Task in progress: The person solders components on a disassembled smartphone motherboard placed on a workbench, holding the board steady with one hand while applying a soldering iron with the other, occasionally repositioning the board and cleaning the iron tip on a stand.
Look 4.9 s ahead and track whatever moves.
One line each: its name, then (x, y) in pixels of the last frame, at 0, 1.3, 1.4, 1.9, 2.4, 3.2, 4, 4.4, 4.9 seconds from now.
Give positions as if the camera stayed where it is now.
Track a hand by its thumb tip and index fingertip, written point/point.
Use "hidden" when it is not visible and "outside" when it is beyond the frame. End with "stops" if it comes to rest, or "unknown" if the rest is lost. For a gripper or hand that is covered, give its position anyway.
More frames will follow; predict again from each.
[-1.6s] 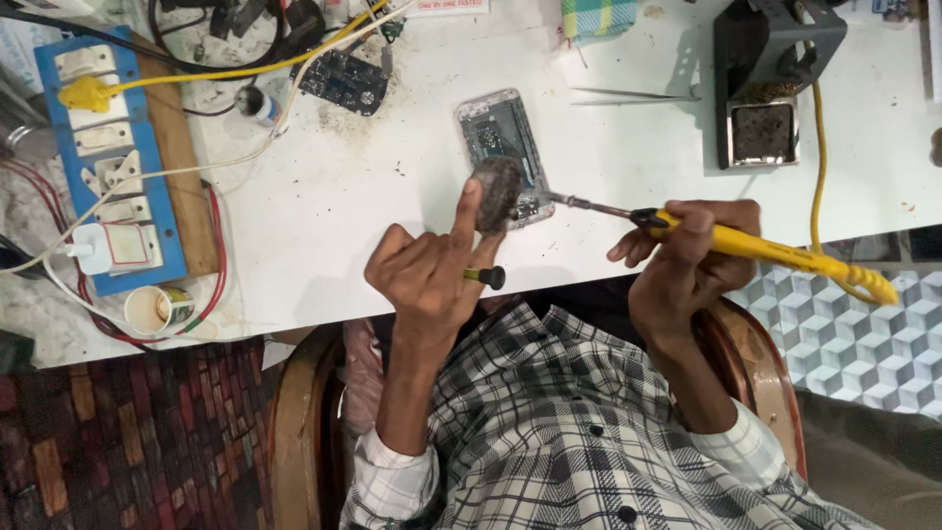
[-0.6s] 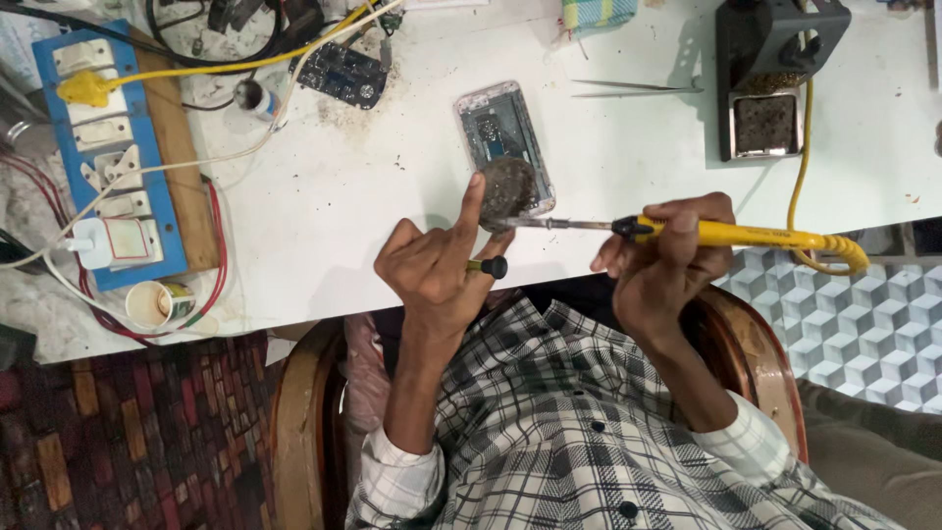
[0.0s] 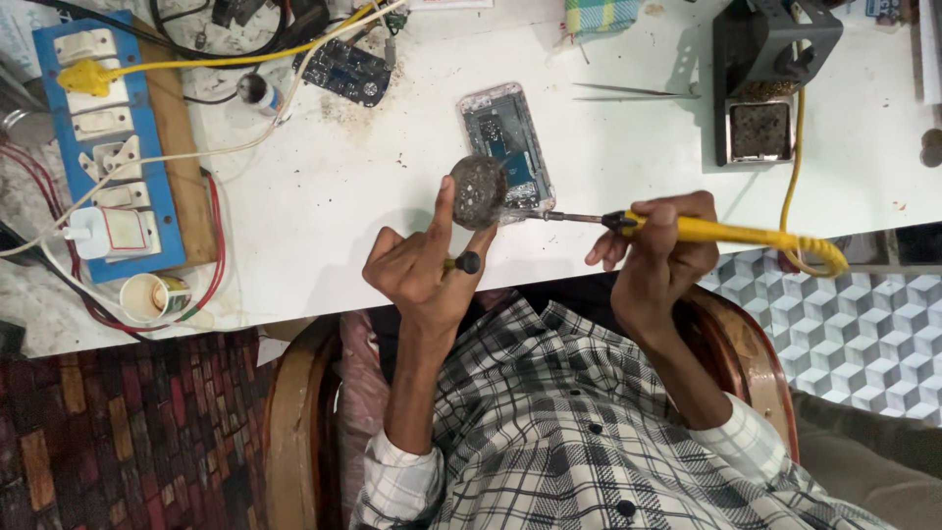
yellow soldering iron: (674, 227) (677, 112) (673, 114) (679, 120) (678, 124) (684, 123) (673, 123) (671, 88) (644, 103)
round dark metal tin: (477, 191) (387, 192) stops
small black-capped screwdriver: (459, 264) (424, 133) (462, 137) (479, 144) (480, 132) (444, 118) (461, 117) (444, 112) (442, 111)
left hand: (494, 223)/(444, 186) (445, 137)/(460, 138) (472, 140)/(457, 129) (503, 155)/(456, 149) (483, 136)/(479, 131) (441, 109)/(465, 100) (467, 112)/(477, 104) (453, 107)/(464, 93) (449, 106)/(459, 93)
right hand: (666, 216)/(645, 214) (663, 96)/(659, 98) (663, 98)/(653, 104) (669, 101)/(661, 110) (677, 107)/(661, 112) (690, 108)/(666, 115) (660, 105)/(650, 105) (663, 67)/(642, 82) (634, 84)/(619, 101)

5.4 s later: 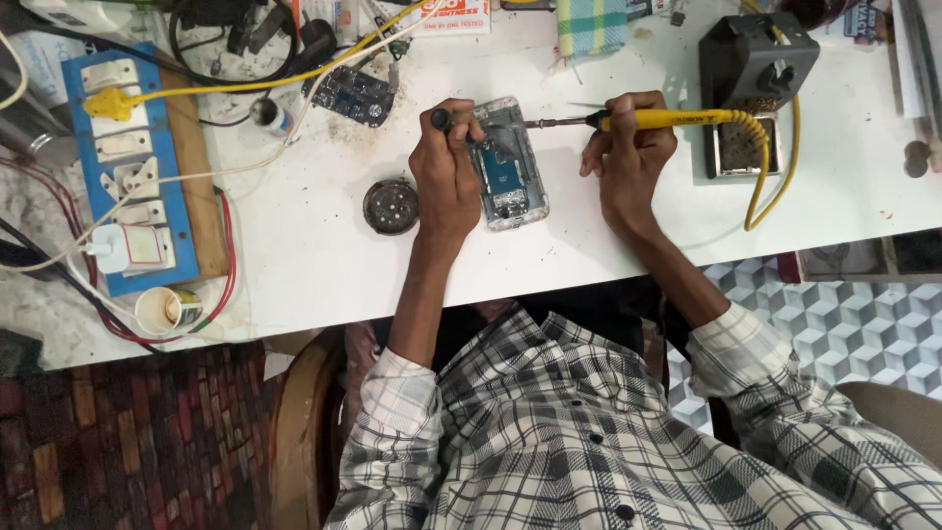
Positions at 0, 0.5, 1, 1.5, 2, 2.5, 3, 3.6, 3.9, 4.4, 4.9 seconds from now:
small black-capped screwdriver: (450, 125) (451, 127) (452, 133) (453, 133) (457, 134) (461, 134) (460, 132) (461, 131) (463, 132) (468, 131) (471, 132)
left hand: (457, 121)/(469, 109) (454, 123)/(468, 110) (457, 128)/(473, 109) (462, 128)/(470, 95) (466, 128)/(475, 91) (467, 137)/(474, 94) (468, 134)/(471, 88) (468, 132)/(471, 87) (466, 136)/(470, 86) (473, 133)/(473, 85) (473, 133)/(474, 87)
right hand: (626, 99)/(611, 116) (644, 93)/(624, 116) (632, 90)/(610, 117) (629, 90)/(609, 119) (623, 93)/(603, 120) (624, 92)/(607, 122) (628, 93)/(610, 123) (625, 89)/(606, 117) (622, 91)/(606, 118) (630, 89)/(609, 119) (621, 89)/(603, 117)

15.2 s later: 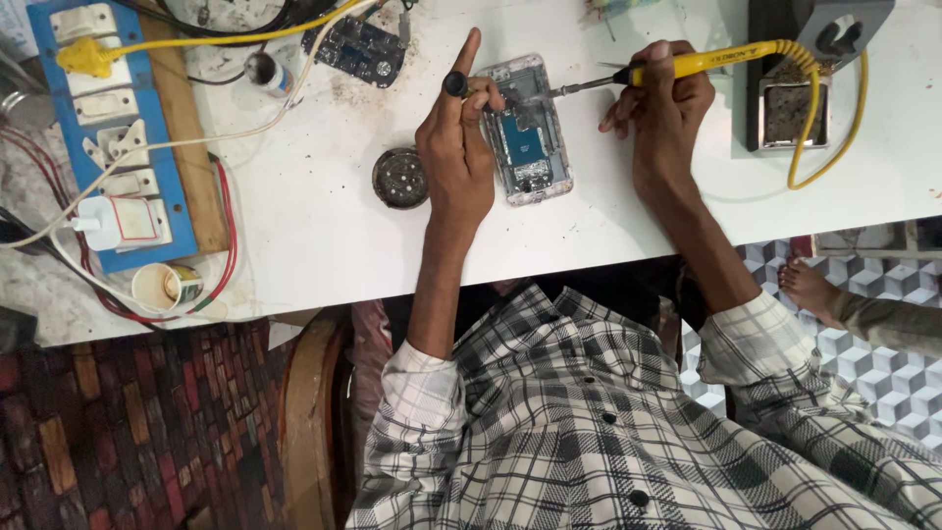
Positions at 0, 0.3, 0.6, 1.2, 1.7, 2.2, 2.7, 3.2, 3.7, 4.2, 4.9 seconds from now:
left hand: (464, 96)/(475, 41) (465, 94)/(467, 43) (462, 99)/(465, 50) (466, 101)/(477, 105) (465, 102)/(466, 44) stops

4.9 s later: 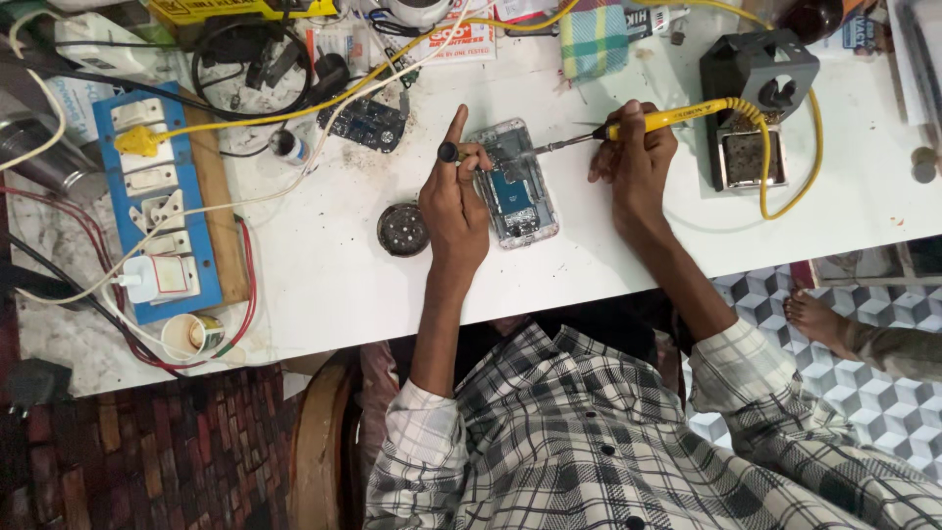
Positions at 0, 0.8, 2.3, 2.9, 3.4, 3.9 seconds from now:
small black-capped screwdriver: (459, 156) (443, 128) (444, 113) (441, 112) (453, 131) (449, 138)
left hand: (460, 158)/(462, 108) (455, 133)/(452, 86) (457, 122)/(416, 82) (451, 123)/(417, 84) (463, 131)/(436, 85) (463, 136)/(428, 91)
right hand: (637, 104)/(613, 130) (645, 95)/(620, 112) (664, 103)/(635, 119) (635, 115)/(621, 128) (640, 108)/(619, 132) (639, 113)/(620, 136)

